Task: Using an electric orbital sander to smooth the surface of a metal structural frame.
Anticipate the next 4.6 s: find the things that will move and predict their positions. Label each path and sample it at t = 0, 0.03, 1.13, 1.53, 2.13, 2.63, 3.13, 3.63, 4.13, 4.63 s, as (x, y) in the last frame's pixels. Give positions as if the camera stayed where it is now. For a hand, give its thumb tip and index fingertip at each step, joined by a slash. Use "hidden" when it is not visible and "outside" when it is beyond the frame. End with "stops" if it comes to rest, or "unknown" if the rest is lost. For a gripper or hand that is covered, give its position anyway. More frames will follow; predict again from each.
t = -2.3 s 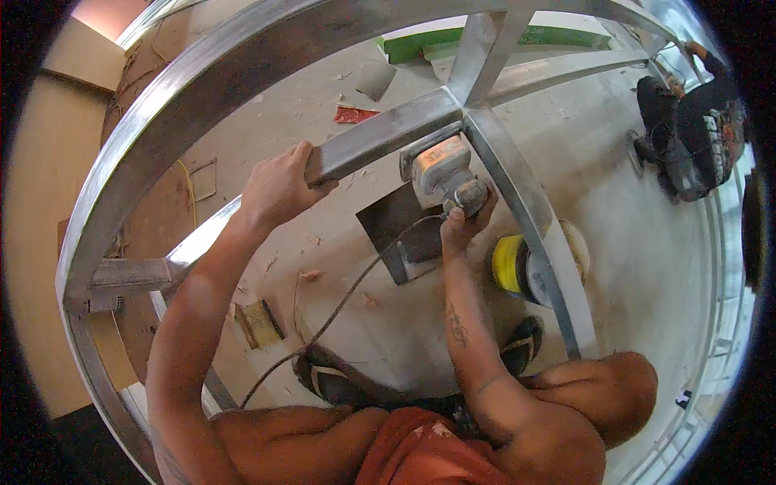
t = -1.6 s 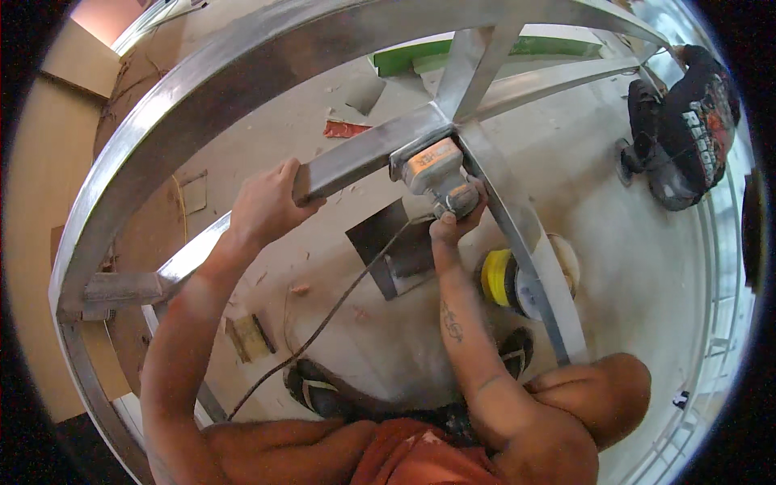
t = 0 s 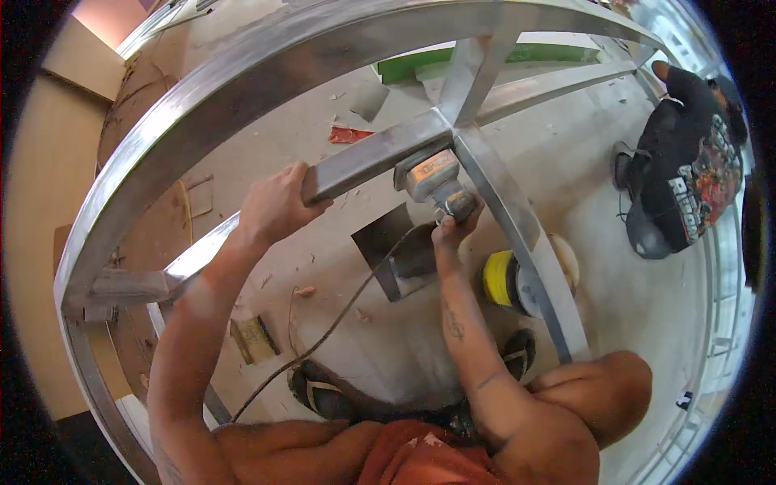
grey and orange corded orbital sander: (436, 181) (435, 181) (415, 187) (400, 190) (423, 198) (442, 185) (443, 180) stops
left hand: (328, 199)/(304, 174) (327, 200)/(303, 174) (301, 171)/(298, 164) (393, 252)/(375, 212) (418, 218)/(397, 197) (425, 189)/(416, 171) (427, 176)/(421, 164) stops
right hand: (447, 215)/(466, 184) (445, 215)/(467, 183) (406, 221)/(448, 190) (391, 223)/(429, 199) (423, 222)/(403, 209) (527, 240)/(523, 232) (520, 275)/(548, 224) (524, 267)/(548, 223) stops

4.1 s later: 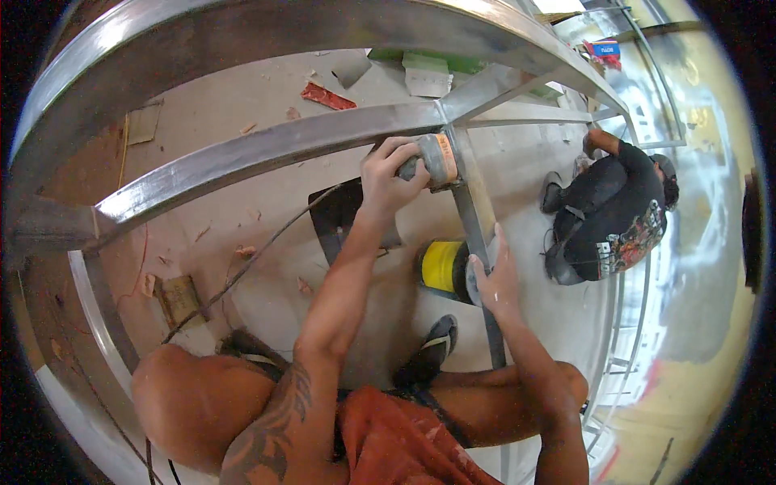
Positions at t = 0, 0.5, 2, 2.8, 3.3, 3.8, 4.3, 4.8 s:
grey and orange corded orbital sander: (432, 161) (430, 161) (437, 157) (442, 157) (429, 164) (438, 171) (459, 154) (453, 153)
left hand: (421, 157)/(420, 144) (415, 158)/(414, 145) (425, 157)/(424, 146) (428, 155)/(427, 144) (417, 162)/(416, 150) (428, 173)/(426, 158) (447, 159)/(445, 143) (443, 157)/(438, 142)

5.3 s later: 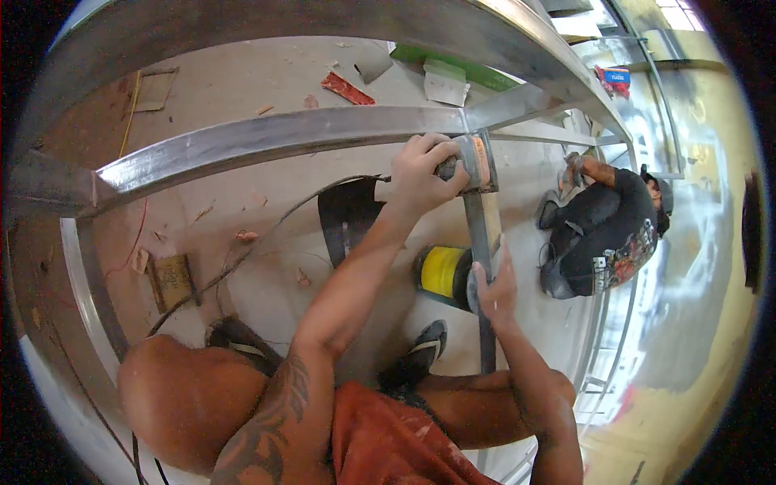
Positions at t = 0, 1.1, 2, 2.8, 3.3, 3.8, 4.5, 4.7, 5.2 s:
grey and orange corded orbital sander: (467, 162) (447, 169) (453, 181) (619, 188) (588, 174) (530, 171) (487, 157) stops
left hand: (455, 162)/(455, 147) (439, 168)/(439, 154) (451, 167)/(443, 156) (642, 275)/(645, 215) (622, 291)/(629, 251) (461, 254)/(447, 239) (464, 243)/(468, 226) (463, 237)/(474, 218) (463, 236)/(479, 220)
right hand: (478, 263)/(507, 233) (472, 267)/(502, 234) (435, 260)/(443, 230) (596, 223)/(617, 212) (603, 187)/(609, 186) (523, 192)/(546, 181) (465, 183)/(501, 166) stops

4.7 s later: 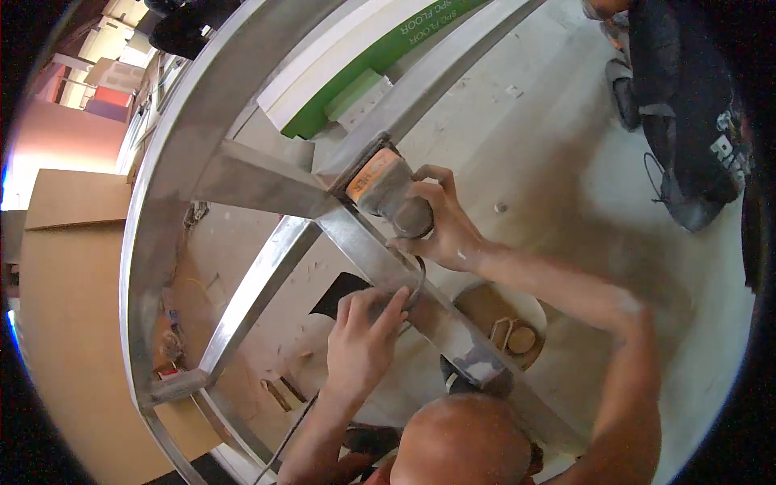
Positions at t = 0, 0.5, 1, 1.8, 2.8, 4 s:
grey and orange corded orbital sander: (387, 188) (382, 187) (381, 186) (385, 192) (387, 192) (415, 188)
left hand: (403, 316)/(403, 289) (410, 311)/(413, 285) (413, 310)/(415, 284) (413, 308)/(415, 283) (408, 307)/(411, 282) (395, 297)/(400, 275)
right hand: (394, 243)/(408, 184) (390, 241)/(403, 183) (391, 239)/(404, 182) (396, 240)/(404, 187) (391, 244)/(402, 189) (430, 211)/(439, 167)

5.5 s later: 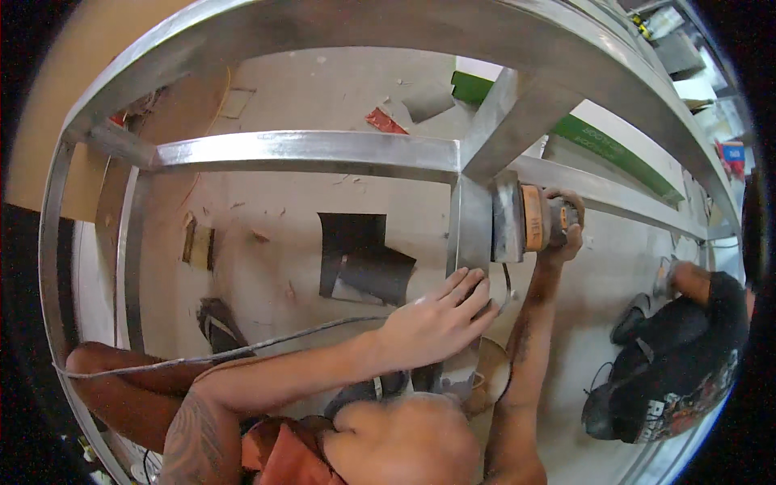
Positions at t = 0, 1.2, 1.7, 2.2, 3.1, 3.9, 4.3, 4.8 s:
grey and orange corded orbital sander: (531, 218) (541, 217) (542, 214) (546, 215) (537, 217) (521, 233) (583, 217) (573, 144)
left hand: (466, 328)/(489, 298) (477, 331)/(495, 303) (481, 328)/(498, 300) (487, 324)/(503, 297) (476, 330)/(500, 300) (470, 317)/(488, 295) (449, 276)/(482, 241) (322, 270)/(367, 249)
right hand: (573, 225)/(559, 189) (585, 227)/(572, 189) (584, 240)/(570, 201) (574, 227)/(559, 189) (582, 224)/(569, 184) (568, 226)/(550, 204) (636, 185)/(601, 207) (628, 125)/(597, 136)

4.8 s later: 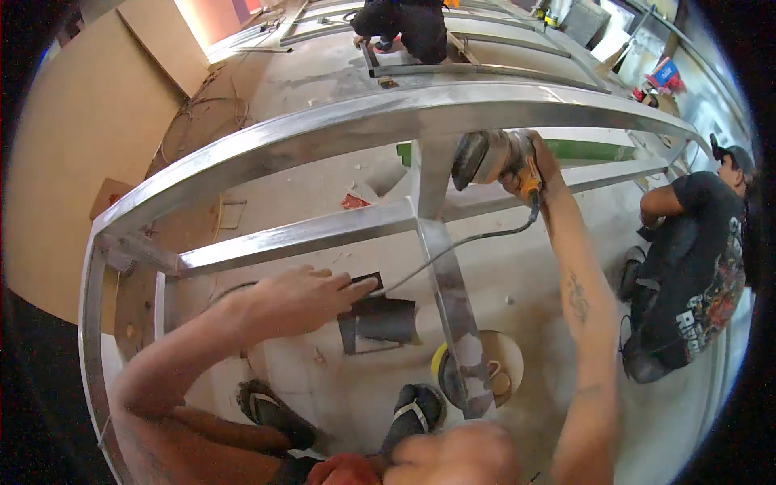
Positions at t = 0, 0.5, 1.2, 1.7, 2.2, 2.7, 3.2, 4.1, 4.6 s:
grey and orange corded orbital sander: (493, 159) (493, 158) (507, 160) (507, 166) (508, 162) (502, 177) (512, 199) outside hidden
left hand: (339, 305)/(367, 283) (241, 184)/(241, 117) (256, 177)/(254, 118) (258, 177)/(253, 118) (257, 180)/(253, 119) (249, 180)/(253, 116) (257, 179)/(260, 118) (178, 462)/(185, 457) (75, 313)/(108, 304)
right hand: (528, 122)/(509, 144) (532, 112)/(507, 127) (533, 139)/(508, 141) (530, 151)/(505, 156) (531, 151)/(507, 156) (532, 149)/(510, 154) (553, 186)/(534, 191) outside outside

